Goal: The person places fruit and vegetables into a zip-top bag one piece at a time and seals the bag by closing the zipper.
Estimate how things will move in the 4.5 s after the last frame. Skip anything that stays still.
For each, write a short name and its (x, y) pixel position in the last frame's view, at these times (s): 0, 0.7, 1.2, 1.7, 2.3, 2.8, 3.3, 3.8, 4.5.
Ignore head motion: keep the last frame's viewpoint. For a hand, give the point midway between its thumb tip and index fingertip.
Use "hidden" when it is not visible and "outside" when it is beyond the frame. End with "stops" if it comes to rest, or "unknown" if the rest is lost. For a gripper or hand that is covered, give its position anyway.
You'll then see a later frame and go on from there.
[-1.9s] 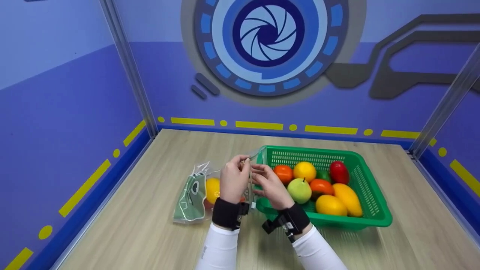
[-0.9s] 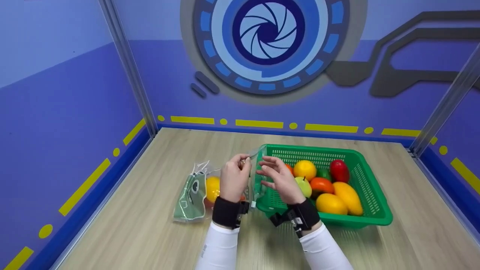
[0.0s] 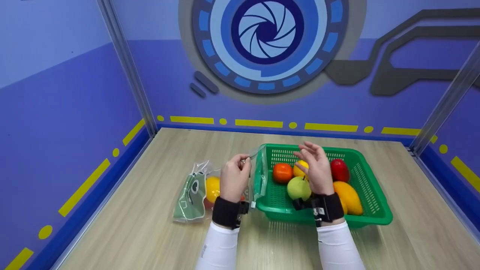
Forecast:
pale green pear: (299, 188) (299, 188) (299, 188) (296, 193) (287, 193) (286, 190) (285, 173) (283, 158) (265, 168)
right hand: (307, 149) (314, 148) (292, 168) (289, 187) (285, 193) (283, 191) (283, 172) (283, 156) (265, 166)

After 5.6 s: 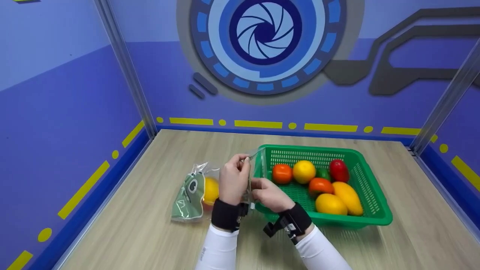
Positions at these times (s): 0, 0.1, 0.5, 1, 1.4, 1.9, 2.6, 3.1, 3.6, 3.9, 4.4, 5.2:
red-orange tangerine: (282, 174) (282, 174) (282, 174) (282, 174) (282, 174) (282, 174) (282, 174) (278, 173) (274, 179) (274, 182) (275, 169) (282, 155)
right hand: (248, 191) (248, 194) (249, 191) (250, 185) (255, 180) (269, 168) (281, 155) (274, 169) (273, 181) (274, 186) (275, 171) (283, 154)

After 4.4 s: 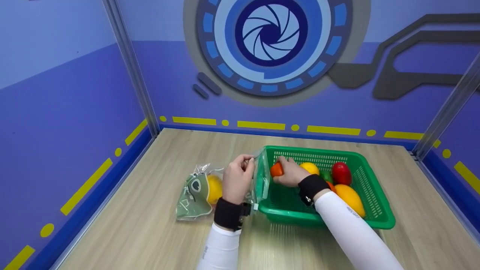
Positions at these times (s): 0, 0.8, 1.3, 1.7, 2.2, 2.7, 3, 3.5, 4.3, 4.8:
red-orange tangerine: (278, 170) (286, 156) (297, 155) (287, 159) (258, 176) (217, 182) (217, 182) hidden hidden hidden
right hand: (277, 173) (286, 155) (296, 152) (287, 155) (256, 168) (251, 166) (249, 166) (248, 167) (256, 165) (271, 160)

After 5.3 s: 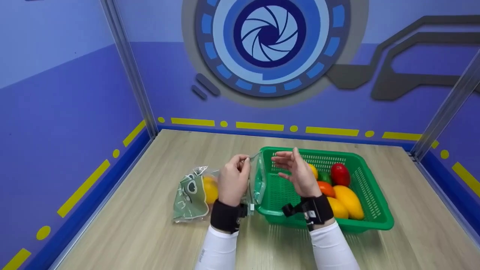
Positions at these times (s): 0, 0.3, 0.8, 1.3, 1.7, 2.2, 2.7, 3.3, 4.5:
round yellow citrus fruit: (312, 172) (312, 172) (312, 172) (303, 178) (294, 181) (290, 178) (291, 161) (288, 158) (213, 180)
right hand: (287, 154) (295, 145) (295, 156) (294, 170) (286, 182) (284, 179) (287, 163) (285, 153) (245, 178)

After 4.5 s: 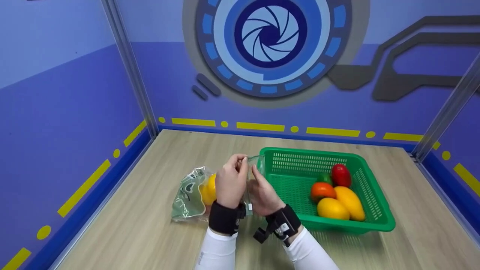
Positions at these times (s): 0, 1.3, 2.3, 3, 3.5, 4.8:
dark red oblong fruit: (341, 176) (341, 176) (341, 176) (341, 176) (338, 176) (322, 165)
right hand: (246, 179) (241, 172) (261, 164) (303, 146) (343, 157) (319, 166)

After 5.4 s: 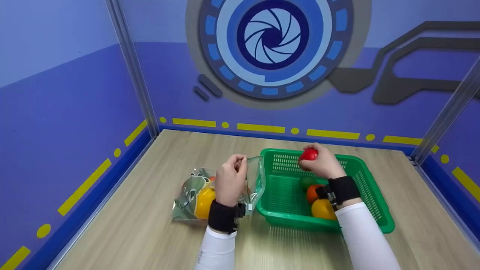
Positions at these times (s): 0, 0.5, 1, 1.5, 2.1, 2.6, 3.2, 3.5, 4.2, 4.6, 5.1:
dark red oblong fruit: (308, 158) (281, 162) (266, 172) (255, 180) (212, 186) (210, 190) stops
right hand: (304, 158) (280, 159) (265, 168) (252, 172) (238, 187) (242, 199) (238, 187) (241, 186) (267, 165) (283, 161) (296, 175)

